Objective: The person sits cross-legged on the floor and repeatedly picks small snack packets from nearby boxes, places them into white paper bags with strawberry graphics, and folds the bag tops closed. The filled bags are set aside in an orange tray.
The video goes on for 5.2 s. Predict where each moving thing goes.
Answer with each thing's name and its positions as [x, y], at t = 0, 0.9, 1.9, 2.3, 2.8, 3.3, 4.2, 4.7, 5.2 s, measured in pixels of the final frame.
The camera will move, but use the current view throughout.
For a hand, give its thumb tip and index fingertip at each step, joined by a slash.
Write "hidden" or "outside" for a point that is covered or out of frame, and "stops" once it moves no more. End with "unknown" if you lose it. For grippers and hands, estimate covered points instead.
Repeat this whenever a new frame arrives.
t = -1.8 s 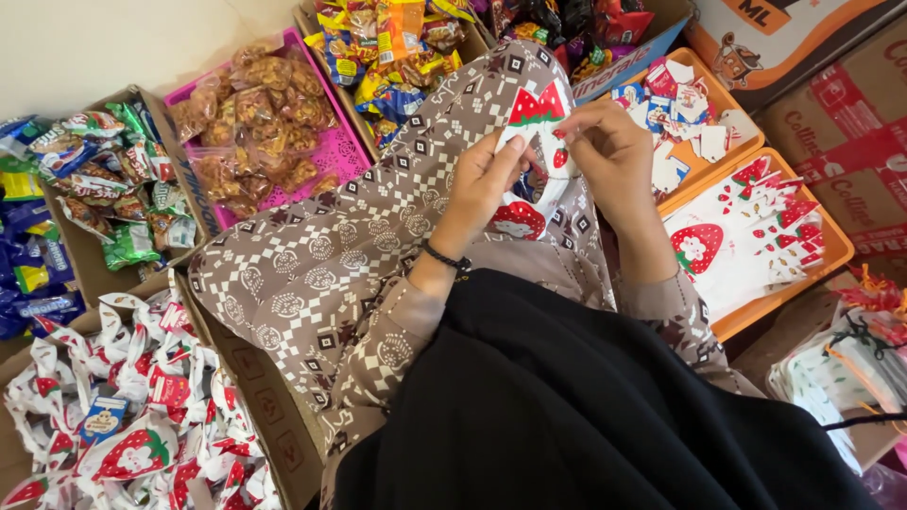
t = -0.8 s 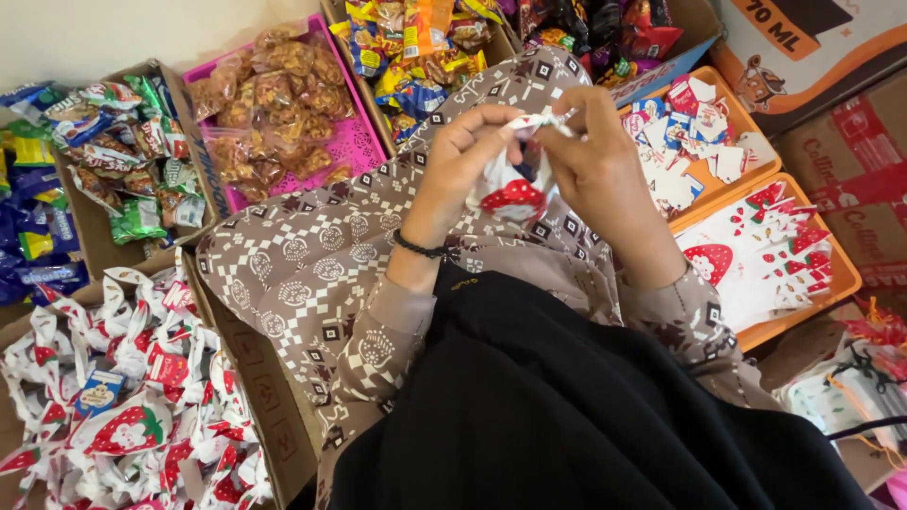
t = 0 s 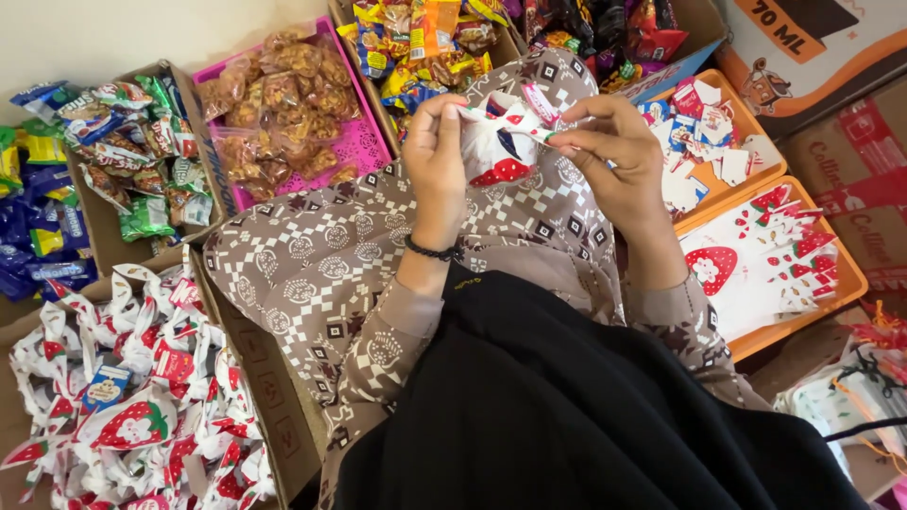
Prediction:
white strawberry-print bag: [500, 144] [482, 153] [281, 228] [178, 310] [116, 417] [114, 416] [133, 420] stops
left hand: [450, 111]/[463, 101] [413, 111]/[421, 100] [288, 241]/[208, 217] [150, 330]/[111, 336] [114, 407]/[67, 427] [161, 387]/[88, 414] [231, 257]/[218, 243] [419, 175]/[425, 164] [609, 224]/[609, 192]
right hand: [557, 149]/[552, 138] [500, 199]/[521, 100] [316, 249]/[273, 202] [261, 304]/[213, 242] [278, 288]/[256, 246] [286, 293]/[267, 254] [314, 226]/[293, 204] [492, 150]/[489, 130] [734, 214]/[751, 196]

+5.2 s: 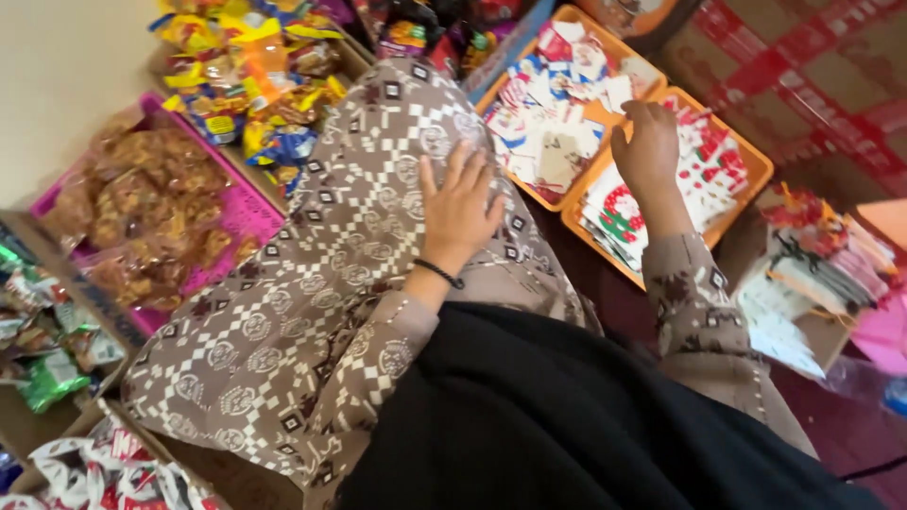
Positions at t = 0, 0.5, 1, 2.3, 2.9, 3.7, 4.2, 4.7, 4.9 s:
white strawberry-print bag: [628, 210] [634, 211] [627, 122] [283, 230] [260, 253] [95, 232] [86, 335] [101, 318] [116, 312]
clear packet of brown crackers: hidden hidden hidden hidden hidden hidden [200, 259] [199, 244] [150, 220]
left hand: [503, 197]/[490, 166] [511, 187]/[501, 160] [516, 189]/[502, 158] [348, 230]/[333, 232] [245, 271]/[239, 280] [128, 219]/[98, 225] [135, 309]/[119, 323] [119, 303]/[63, 323] [128, 301]/[79, 313]
right hand: [617, 130]/[623, 108] [630, 193]/[644, 186] [637, 116]/[638, 126] [327, 240]/[316, 207] [301, 229]/[304, 233] [156, 195]/[145, 197] [206, 252]/[205, 249] [219, 241]/[214, 230] [174, 212]/[175, 209]

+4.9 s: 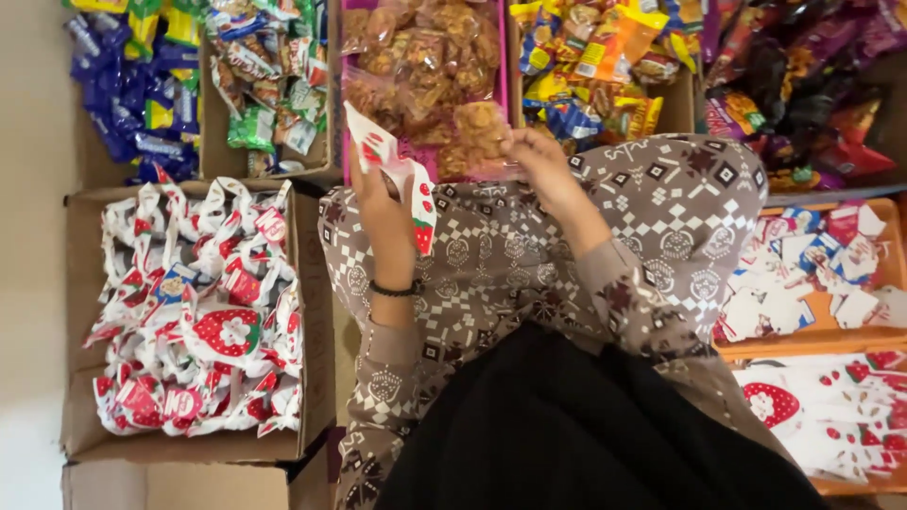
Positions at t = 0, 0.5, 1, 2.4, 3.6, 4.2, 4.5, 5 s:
white strawberry-print bag: [397, 177] [455, 204] [481, 217] [524, 246] [520, 239] [473, 206] [471, 171] [489, 153]
clear packet of brown crackers: [479, 130] [509, 222] [517, 224] hidden hidden hidden [471, 164] [494, 144]
left hand: [413, 178]/[377, 157] [457, 201]/[442, 162] [484, 244]/[478, 177] [514, 271]/[513, 204] [505, 230]/[502, 225] [449, 192]/[453, 184] [341, 139]/[344, 125] [302, 59]/[299, 53]
right hand: [503, 143]/[500, 137] [527, 241]/[517, 200] [527, 237]/[528, 205] [533, 239]/[523, 225] [535, 214]/[531, 218] [498, 174]/[491, 173] [507, 137]/[505, 132] [524, 127]/[522, 114]

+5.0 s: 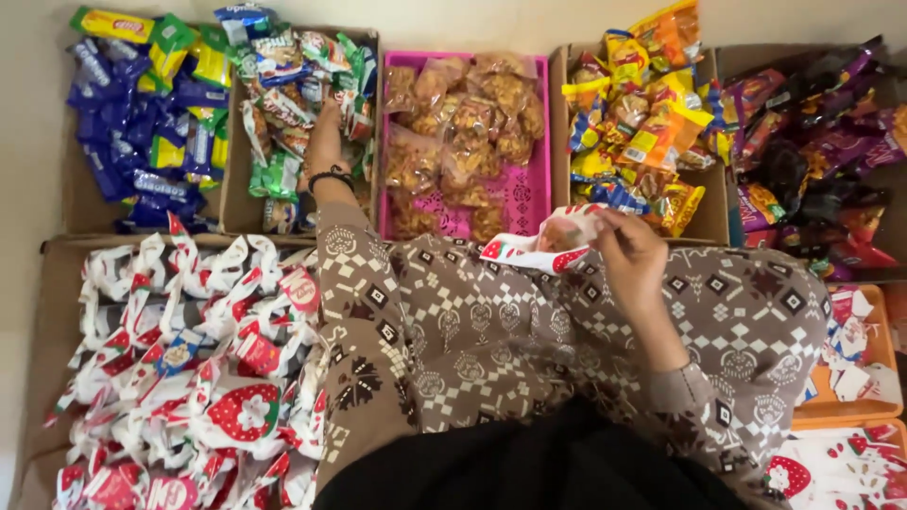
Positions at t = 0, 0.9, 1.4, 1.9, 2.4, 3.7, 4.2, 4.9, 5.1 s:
white strawberry-print bag: [553, 244] [588, 342] [616, 383] [606, 383] [616, 420] [588, 375] [572, 382] [494, 260] [475, 233]
green and brown snack packet: hidden [561, 347] [589, 398] [558, 366] [586, 402] [556, 362] [552, 366] [488, 260] [468, 235]
left hand: [338, 112]/[333, 105] [542, 359]/[566, 334] [586, 407]/[584, 374] [546, 385]/[533, 349] [581, 423]/[591, 396] [558, 367]/[562, 337] [543, 355]/[545, 345] [230, 233]/[256, 224] [151, 166]/[154, 162]
right hand: [593, 223]/[593, 211] [618, 302]/[614, 283] [629, 344]/[630, 323] [629, 370]/[634, 339] [628, 368]/[638, 336] [621, 372]/[615, 358] [593, 372]/[586, 363] [524, 228]/[510, 217] [502, 210]/[487, 197]

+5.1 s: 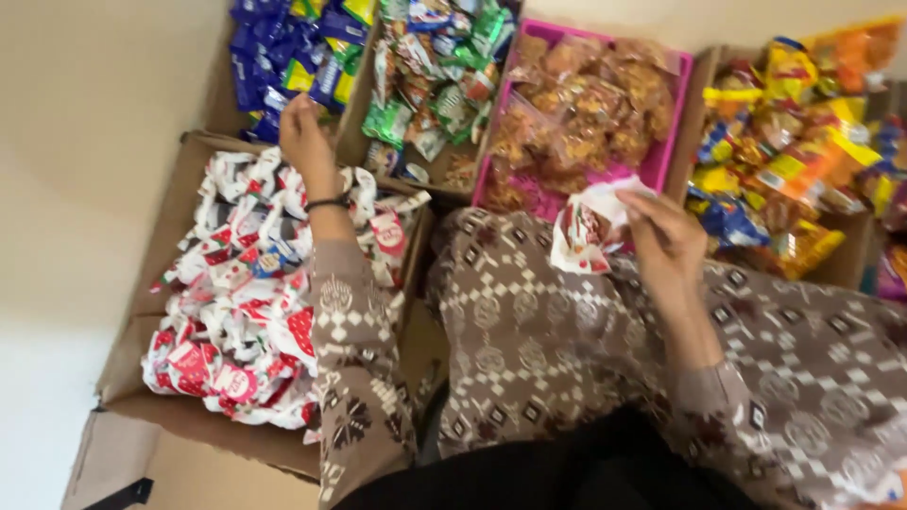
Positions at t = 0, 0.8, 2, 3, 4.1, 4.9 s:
white strawberry-print bag: [592, 227] [607, 221] outside [806, 483] outside outside
blue wrapped snack bar: hidden [335, 81] [727, 471] hidden hidden hidden
left hand: [305, 101]/[306, 97] [318, 78]/[313, 74] [689, 475]/[699, 448] [753, 495]/[774, 493] outside outside
right hand: [626, 211]/[616, 193] [640, 224]/[631, 206] outside/[870, 505] outside outside outside

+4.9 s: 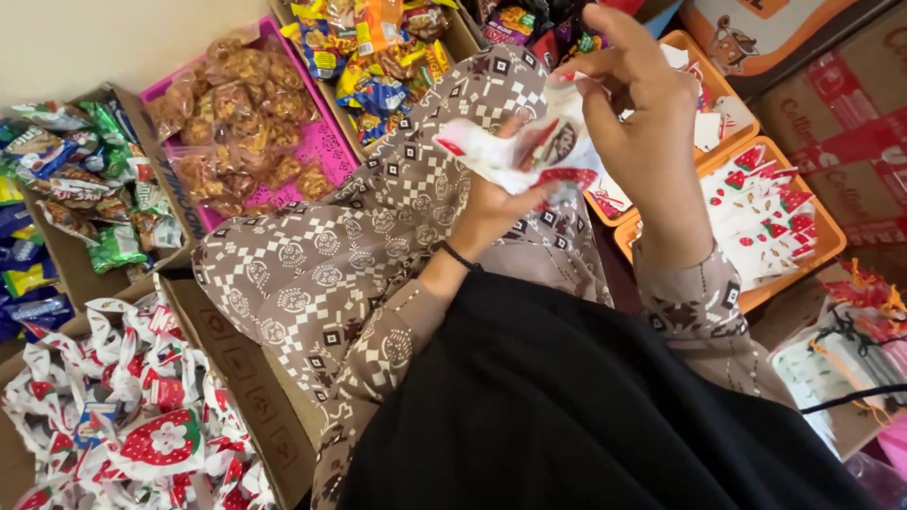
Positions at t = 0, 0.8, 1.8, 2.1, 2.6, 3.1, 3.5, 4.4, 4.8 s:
white strawberry-print bag: [536, 153] [529, 151] [544, 152] [541, 152] [535, 151] [530, 147] [539, 151] [564, 158] [538, 161]
small red and white paper tag: hidden [723, 125] [692, 139] [694, 127] [669, 115] [673, 57] [633, 74] [569, 142] [567, 146]
left hand: [553, 193]/[523, 116] [534, 175]/[527, 130] [544, 173]/[540, 128] [541, 175]/[538, 128] [538, 175]/[535, 133] [523, 183]/[512, 143] [526, 190]/[522, 148] [573, 163]/[567, 139] [534, 192]/[513, 118]
right hand: [593, 87]/[583, 35] [708, 150]/[712, 137] [678, 159]/[690, 160] [691, 132]/[693, 129] [678, 130]/[683, 120] [683, 94]/[687, 51] [642, 103]/[646, 45] [607, 123]/[630, 46] [622, 109]/[648, 41]

